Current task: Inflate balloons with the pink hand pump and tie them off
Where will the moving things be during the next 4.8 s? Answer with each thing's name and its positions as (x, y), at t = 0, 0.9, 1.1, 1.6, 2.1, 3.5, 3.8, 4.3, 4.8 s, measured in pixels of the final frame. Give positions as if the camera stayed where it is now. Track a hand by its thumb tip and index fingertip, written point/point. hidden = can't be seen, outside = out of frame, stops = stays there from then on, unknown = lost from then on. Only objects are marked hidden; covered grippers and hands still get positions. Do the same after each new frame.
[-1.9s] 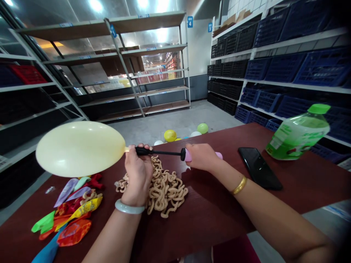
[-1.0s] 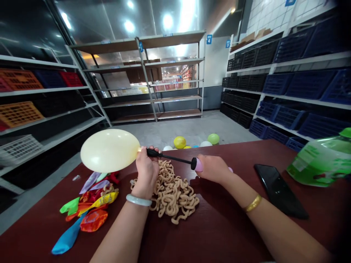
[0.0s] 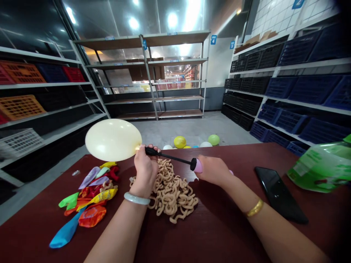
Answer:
pale yellow balloon: (114, 140) (114, 148) (112, 140) (129, 143) (138, 129) (142, 125) (153, 124) (163, 124) (150, 126)
pink hand pump: (200, 166) (198, 167) (199, 167) (199, 169) (198, 169) (207, 176) (208, 188) (198, 193) (198, 193)
left hand: (148, 143)/(147, 147) (164, 147)/(164, 151) (148, 144)/(148, 148) (169, 150)/(169, 154) (174, 153)/(178, 155) (165, 149)/(165, 152) (167, 150)/(167, 153) (171, 151)/(171, 155) (166, 150)/(166, 153)
right hand: (198, 170)/(199, 165) (195, 172)/(197, 167) (198, 172)/(200, 167) (196, 174)/(199, 168) (194, 175)/(197, 168) (197, 181)/(205, 173) (196, 174)/(199, 165) (184, 177)/(181, 174) (174, 170)/(173, 173)

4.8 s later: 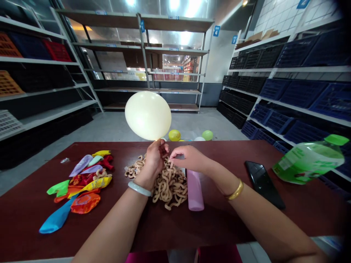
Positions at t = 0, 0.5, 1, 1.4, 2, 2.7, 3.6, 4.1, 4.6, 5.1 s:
pale yellow balloon: (148, 116) (156, 114) (182, 127) (160, 114) (164, 113) (152, 114) (159, 117) (166, 109) (158, 121) (170, 114)
tan piece of string: (172, 164) (169, 153) (201, 106) (172, 146) (169, 152) (172, 144) (160, 141) (161, 143) (163, 141) (166, 146)
left hand: (163, 141)/(163, 144) (168, 139)/(169, 145) (168, 143)/(169, 149) (163, 141)/(162, 148) (170, 141)/(169, 146) (172, 141)/(168, 149) (168, 143)/(164, 148) (169, 142)/(163, 146) (167, 141)/(162, 146) (171, 141)/(170, 145)
right hand: (171, 161)/(170, 163) (168, 141)/(168, 143) (221, 77)/(213, 86) (175, 138)/(171, 138) (172, 149)/(172, 152) (174, 141)/(173, 143) (162, 136)/(167, 147) (159, 143)/(161, 149) (169, 142)/(170, 145) (171, 143)/(169, 148)

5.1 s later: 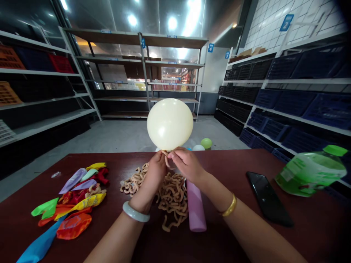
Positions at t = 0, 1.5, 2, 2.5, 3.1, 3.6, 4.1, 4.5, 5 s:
pale yellow balloon: (170, 125) (157, 124) (161, 118) (164, 121) (164, 124) (155, 126) (160, 121) stops
right hand: (171, 155)/(169, 160) (176, 155)/(175, 156) (173, 156)/(172, 156) (171, 156)/(172, 157) (172, 154)/(170, 156) (172, 156)/(170, 157) (171, 155)/(174, 156) (171, 156)/(169, 155) (171, 156)/(173, 157)

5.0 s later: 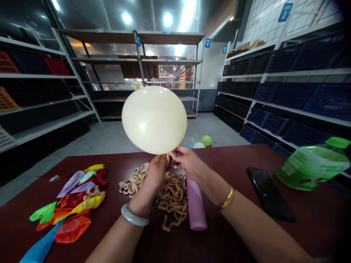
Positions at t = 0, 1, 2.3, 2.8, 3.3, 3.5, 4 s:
pale yellow balloon: (155, 121) (162, 127) (162, 118) (164, 144) hidden hidden hidden
tan piece of string: (169, 156) (183, 153) (174, 135) hidden hidden hidden hidden
yellow Hello Kitty balloon: (90, 204) (90, 204) (90, 204) (90, 204) (88, 208) (83, 205) hidden
left hand: (169, 153)/(167, 162) (181, 156)/(177, 166) (167, 155)/(167, 161) (163, 152)/(166, 161) (143, 154)/(148, 166) (138, 153)/(144, 164) (131, 151)/(138, 149)

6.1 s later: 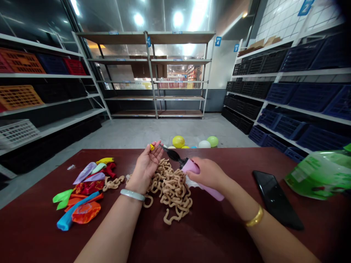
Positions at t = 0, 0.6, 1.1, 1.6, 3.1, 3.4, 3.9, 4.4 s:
pink hand pump: (197, 174) (195, 176) (194, 173) (193, 177) (187, 167) (189, 163) (190, 166) (189, 167)
yellow Hello Kitty balloon: (152, 148) (160, 146) (156, 147) (157, 142) (135, 144) (88, 136) (129, 135) (132, 137)
left hand: (151, 145)/(154, 144) (161, 145)/(165, 145) (167, 144)/(172, 145) (154, 139)/(164, 139) (150, 138)/(153, 144) (120, 134)/(126, 139) (155, 142)/(159, 146) (160, 142)/(162, 148)
right hand: (189, 171)/(191, 164) (186, 174)/(189, 168) (185, 172)/(186, 161) (183, 174)/(180, 164) (181, 175)/(188, 164) (188, 172)/(193, 163) (185, 174)/(191, 165) (184, 177)/(189, 165)

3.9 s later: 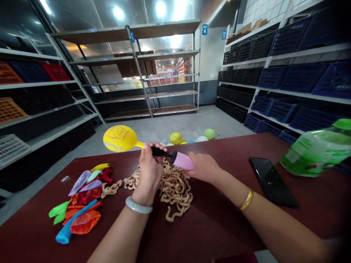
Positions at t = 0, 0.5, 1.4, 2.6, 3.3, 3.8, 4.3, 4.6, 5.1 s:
yellow Hello Kitty balloon: (120, 139) (123, 141) (120, 144) (104, 140) (117, 148) (94, 155) (114, 147) (95, 142) (108, 143)
left hand: (146, 142)/(151, 146) (152, 142)/(154, 148) (154, 145)/(157, 149) (139, 141)/(140, 146) (154, 144)/(157, 149) (122, 140)/(128, 144) (155, 145)/(158, 149) (133, 141)/(136, 145) (147, 144)/(152, 148)
right hand: (183, 171)/(188, 160) (182, 173)/(185, 161) (185, 171)/(189, 161) (187, 170)/(190, 160) (184, 170)/(188, 160) (193, 167)/(195, 157) (183, 172)/(188, 161) (186, 167)/(192, 158) (190, 165)/(194, 156)

